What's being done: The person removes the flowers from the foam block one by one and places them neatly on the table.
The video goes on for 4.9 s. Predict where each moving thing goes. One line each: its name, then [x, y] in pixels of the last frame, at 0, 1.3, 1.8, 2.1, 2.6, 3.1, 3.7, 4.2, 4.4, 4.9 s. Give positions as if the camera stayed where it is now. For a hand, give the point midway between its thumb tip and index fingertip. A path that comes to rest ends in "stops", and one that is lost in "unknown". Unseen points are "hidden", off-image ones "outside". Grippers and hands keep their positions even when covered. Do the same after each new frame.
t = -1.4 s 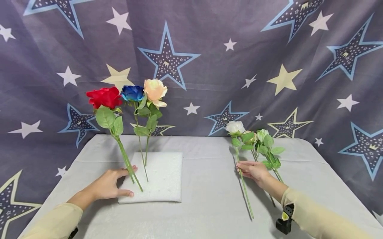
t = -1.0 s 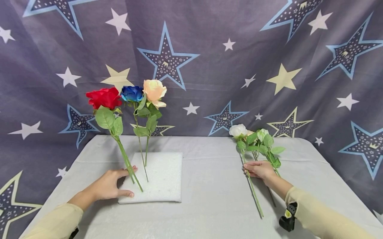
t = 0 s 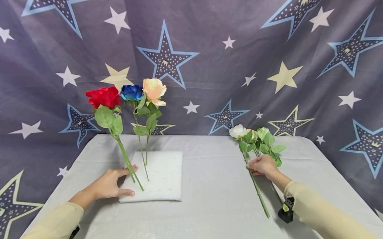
blue rose: [137, 125] [137, 125] [137, 125] [137, 125] [137, 125] [137, 125] [141, 128] [141, 132] [139, 132] [148, 129]
right hand: [243, 166] [232, 157] [198, 152] [177, 151] [151, 150] [139, 151] [139, 152] [139, 155] [138, 156] [144, 147]

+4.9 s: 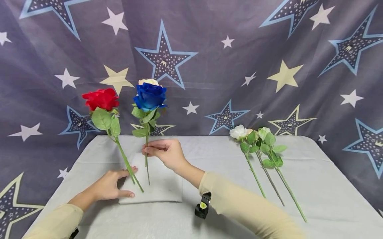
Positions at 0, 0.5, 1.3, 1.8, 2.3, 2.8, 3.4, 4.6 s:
blue rose: [147, 130] [169, 136] [203, 149] [224, 158] [233, 157] stops
right hand: [142, 149] [165, 155] [202, 163] [225, 165] [234, 163] [235, 163] [218, 153] [137, 149]

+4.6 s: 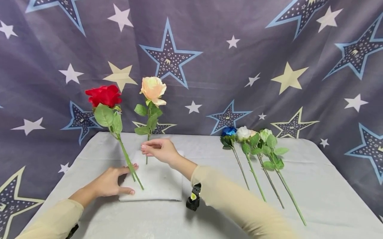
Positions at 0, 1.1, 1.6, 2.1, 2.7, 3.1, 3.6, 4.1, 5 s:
red rose: [114, 130] hidden hidden [181, 164] [180, 152] [176, 137] [195, 124] [204, 140] [223, 157]

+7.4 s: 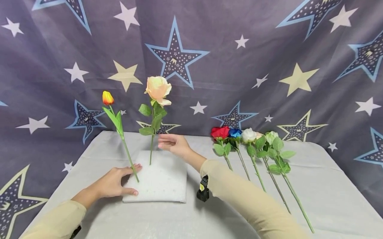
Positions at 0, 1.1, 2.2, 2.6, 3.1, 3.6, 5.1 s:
large peach rose: [154, 117] [137, 141] [156, 127] [161, 122] [165, 109] [180, 131] [216, 163]
right hand: [156, 141] [143, 154] [151, 144] [153, 141] [156, 132] [174, 153] [214, 170]

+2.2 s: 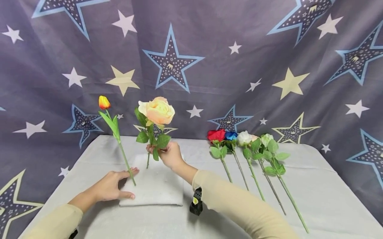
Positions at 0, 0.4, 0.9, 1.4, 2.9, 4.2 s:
large peach rose: [153, 130] [158, 125] [162, 112] [177, 134] [212, 164] [212, 166]
right hand: [148, 147] [150, 144] [153, 134] [170, 156] [211, 172] [177, 150]

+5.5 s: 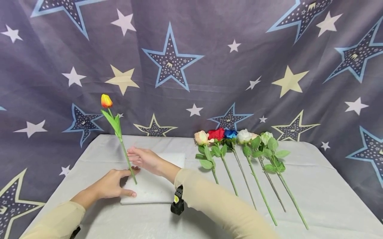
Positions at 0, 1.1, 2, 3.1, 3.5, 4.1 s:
orange-yellow tulip: [120, 136] [115, 145] [140, 136] [192, 155] [196, 158] [196, 166]
right hand: [126, 150] [122, 165] [140, 156] [189, 165] [192, 166] [193, 171]

